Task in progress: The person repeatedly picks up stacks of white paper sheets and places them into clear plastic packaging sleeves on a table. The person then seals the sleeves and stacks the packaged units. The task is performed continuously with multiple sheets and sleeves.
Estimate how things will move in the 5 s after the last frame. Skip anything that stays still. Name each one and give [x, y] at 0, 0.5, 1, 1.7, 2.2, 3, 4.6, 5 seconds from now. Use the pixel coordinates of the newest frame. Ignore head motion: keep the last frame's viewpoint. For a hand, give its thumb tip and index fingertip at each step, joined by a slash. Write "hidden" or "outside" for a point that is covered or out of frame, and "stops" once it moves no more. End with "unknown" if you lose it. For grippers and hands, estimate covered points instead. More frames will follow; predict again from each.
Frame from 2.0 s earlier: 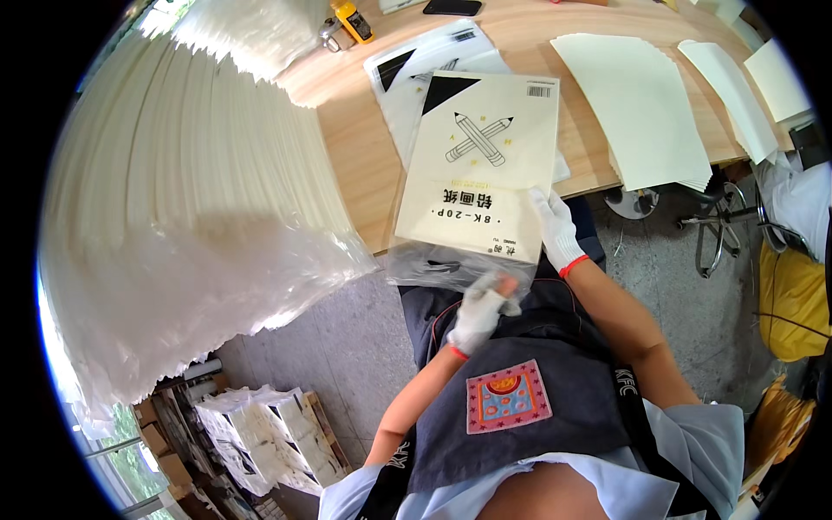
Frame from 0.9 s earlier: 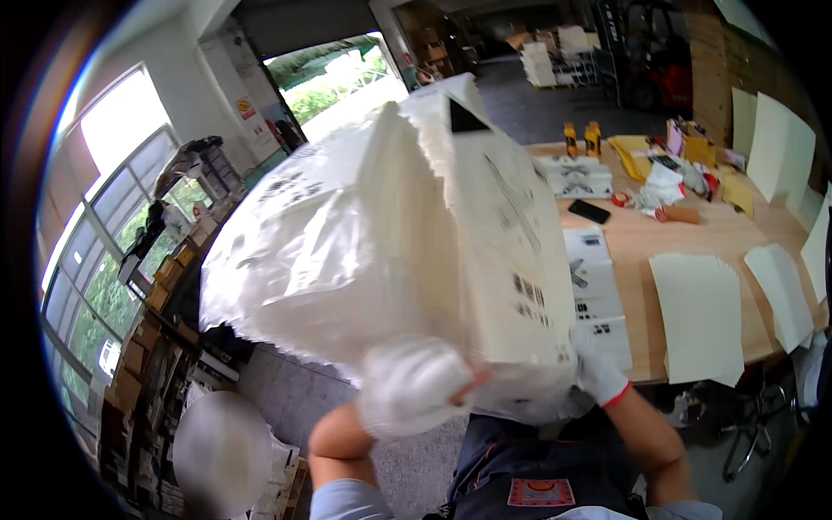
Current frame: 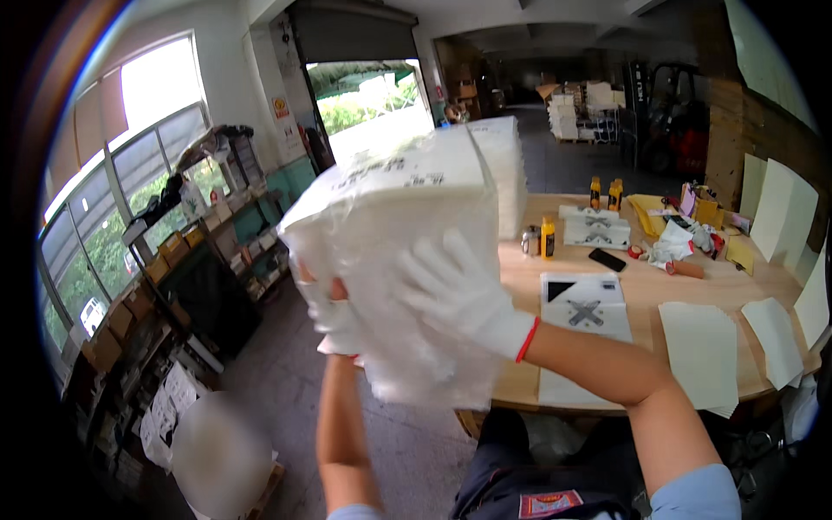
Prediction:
clear printed plastic sleeve: [585, 335] [585, 335] [585, 335] [585, 335] [593, 339] [619, 388] [595, 363] [583, 314]
stack of white paper sheets: [699, 354] [699, 354] [699, 354] [699, 354] [699, 354] [699, 354] [669, 387] [633, 369]
left hand: [338, 274]/[315, 258] [452, 500]/[449, 503] [579, 396]/[574, 386] [583, 375]/[577, 377] [596, 334]/[594, 340] [635, 456]/[646, 453] [636, 445]/[646, 409] [610, 315]/[612, 301]
right hand: [430, 309]/[405, 286] [553, 459]/[551, 454] [572, 466]/[567, 461] [579, 460]/[577, 455] [606, 366]/[606, 371] [606, 407]/[607, 401] [656, 421]/[656, 419] [659, 420]/[664, 418]

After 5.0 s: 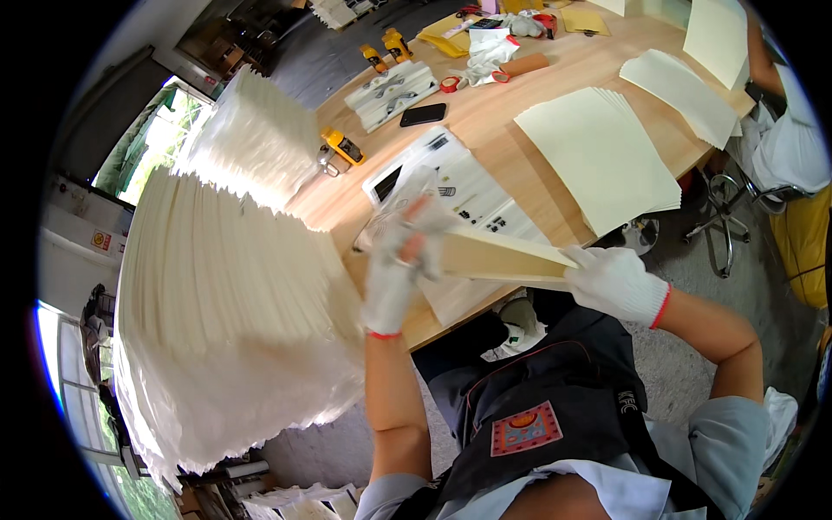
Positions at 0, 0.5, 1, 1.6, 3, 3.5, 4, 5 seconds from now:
clear printed plastic sleeve: [403, 227] [394, 243] [392, 261] [435, 244] [504, 327] [498, 274] [480, 252] [133, 324]
stack of white paper sheets: [501, 257] [515, 244] [446, 251] [476, 251] [500, 322] [487, 255] [472, 239] [131, 321]
left hand: [415, 230]/[414, 199] [376, 245]/[384, 209] [475, 308]/[472, 274] [525, 260]/[535, 242] [497, 439]/[493, 438] [474, 404]/[471, 406] [467, 313]/[461, 310] [311, 403]/[318, 405]
right hand: [583, 282]/[587, 276] [581, 297]/[584, 289] [538, 278]/[540, 269] [521, 282]/[523, 257] [603, 389]/[609, 382] [604, 347]/[605, 345] [544, 293]/[532, 290] [322, 329]/[354, 329]

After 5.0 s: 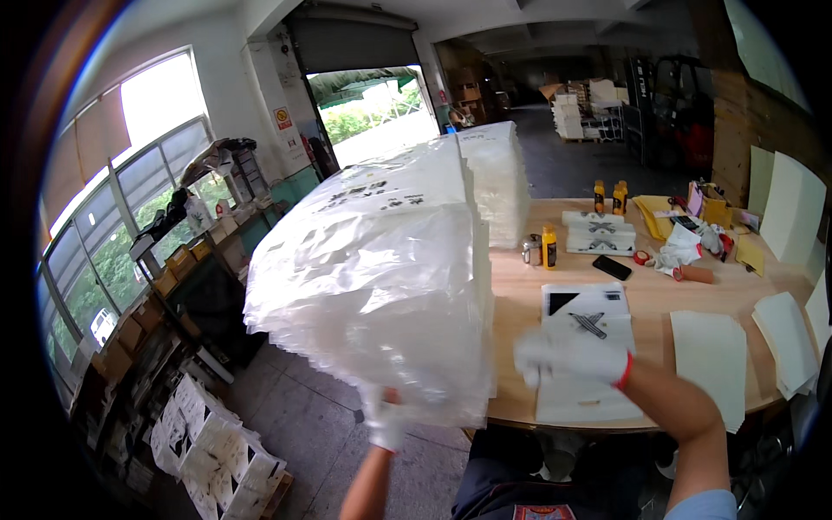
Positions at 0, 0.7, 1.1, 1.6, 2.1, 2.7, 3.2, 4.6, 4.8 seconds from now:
clear printed plastic sleeve: [589, 351] [589, 351] [598, 353] [608, 339] [599, 360] [613, 380] [613, 380] [577, 389] [586, 364]
stack of white paper sheets: [710, 357] [710, 357] [710, 357] [710, 357] [710, 357] [710, 357] [710, 357] [664, 409] [651, 389]
left hand: [398, 387]/[401, 394] [579, 396]/[575, 399] [588, 368]/[583, 373] [605, 362]/[604, 354] [603, 400]/[602, 402] [624, 400]/[628, 393] [625, 435]/[632, 431] [624, 450]/[638, 418] [583, 345]/[593, 330]
right hand: [523, 346]/[528, 364] [588, 473]/[582, 480] [598, 381]/[595, 386] [621, 388]/[615, 389] [614, 403]/[617, 409] [631, 425]/[624, 434] [618, 433]/[617, 426] [658, 436]/[656, 435] [665, 440]/[672, 442]

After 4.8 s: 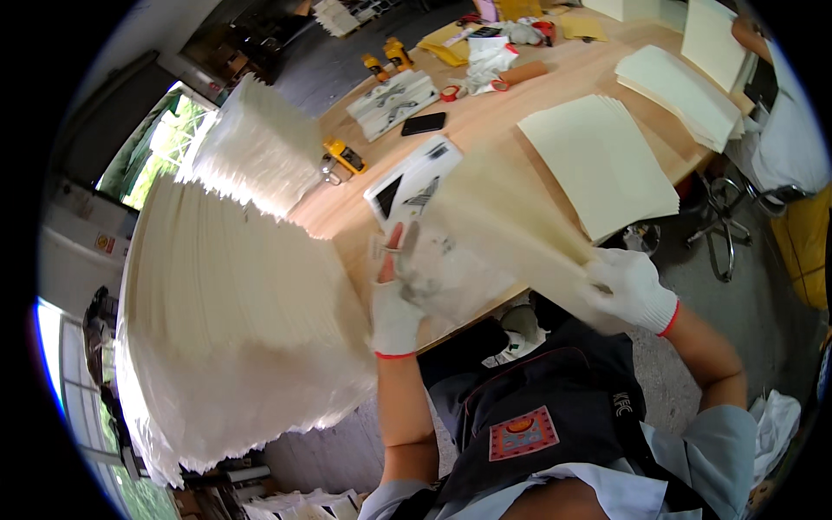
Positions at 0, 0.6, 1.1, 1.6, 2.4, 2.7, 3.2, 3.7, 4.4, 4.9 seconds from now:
clear printed plastic sleeve: [435, 260] [445, 242] [460, 272] [486, 311] [490, 283] [479, 276] [157, 298] [136, 329] hidden hidden
stack of white paper sheets: [526, 240] [492, 266] [486, 303] [492, 322] [485, 268] [474, 261] [141, 271] [133, 323] hidden hidden
clear printed plastic sleeve: [419, 188] [419, 188] [419, 188] [419, 188] [419, 188] [419, 188] [419, 188] [419, 188] [419, 188] [450, 230]
left hand: [402, 258]/[407, 229] [509, 317]/[522, 290] [519, 336]/[524, 324] [465, 400]/[459, 409] [449, 380]/[451, 385] [449, 333]/[452, 334] [98, 438]/[98, 411] [250, 443]/[242, 448] [483, 273]/[478, 277] [440, 238]/[444, 244]
right hand: [586, 286]/[596, 283] [515, 270]/[519, 269] [542, 293]/[539, 269] [582, 357]/[590, 353] [592, 323]/[595, 325] [547, 309]/[540, 310] [258, 200]/[254, 208] [301, 376]/[285, 331] [518, 356]/[518, 352] [483, 253]/[486, 257]

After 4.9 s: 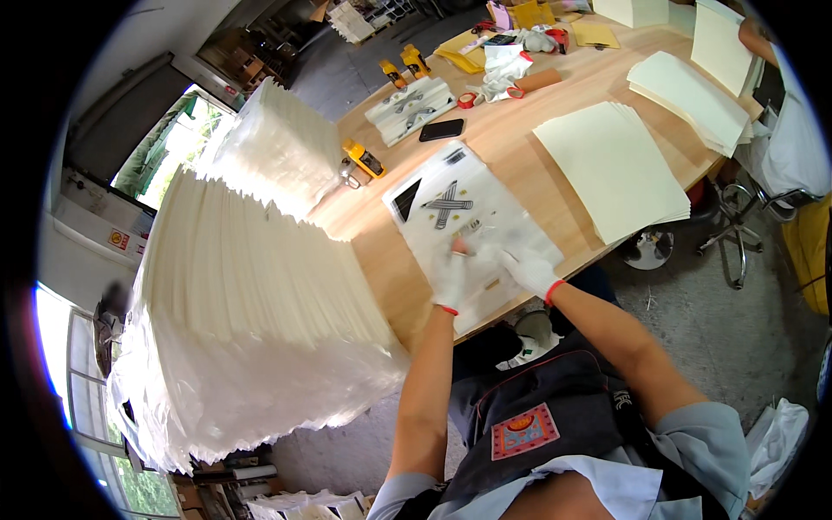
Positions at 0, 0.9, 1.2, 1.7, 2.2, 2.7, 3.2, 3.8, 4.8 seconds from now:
clear printed plastic sleeve: [471, 231] [501, 244] [502, 245] [485, 252] [493, 278] [448, 266] [476, 246] [489, 259] [497, 293]
stack of white paper sheets: [611, 169] [611, 169] [614, 169] [602, 245] [589, 244] [515, 270] [517, 272] [516, 315] [493, 273]
left hand: [460, 240]/[463, 247] [541, 301]/[546, 296] [541, 292]/[548, 287] [548, 272]/[550, 268] [581, 309]/[571, 270] [484, 293]/[481, 264] [539, 288]/[553, 280] [465, 350]/[458, 351] [464, 393]/[461, 396]
right hand: [502, 256]/[504, 260] [553, 293]/[551, 287] [611, 244]/[608, 234] [592, 300]/[595, 282] [598, 277]/[597, 270] [575, 290]/[579, 285] [533, 290]/[540, 273] [579, 293]/[584, 288] [600, 320]/[601, 320]

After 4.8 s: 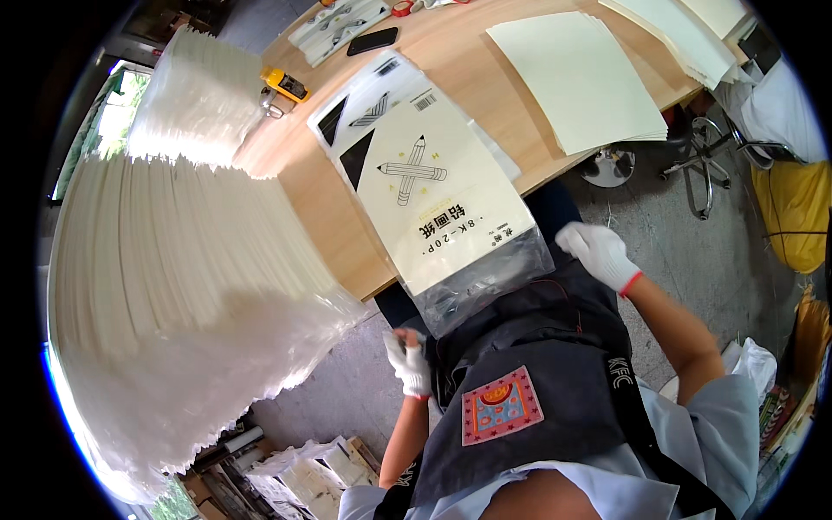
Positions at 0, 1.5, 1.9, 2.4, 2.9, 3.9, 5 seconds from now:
clear printed plastic sleeve: [370, 107] [370, 107] [370, 107] [414, 149] [410, 151] [412, 164] [406, 173]
stack of white paper sheets: [576, 81] [576, 81] [576, 81] [576, 81] [576, 81] [578, 76] [545, 154]
left hand: [418, 331]/[416, 334] [282, 391]/[279, 379] [448, 205]/[432, 198] [428, 179]/[427, 188] [369, 142]/[368, 129] [485, 189]/[491, 181] [458, 177]/[449, 147]
right hand: [564, 243]/[564, 243] [297, 247]/[320, 258] [481, 275]/[484, 288] [458, 189]/[462, 204] [476, 183]/[484, 198] [573, 153]/[569, 143] [575, 189]/[571, 180]

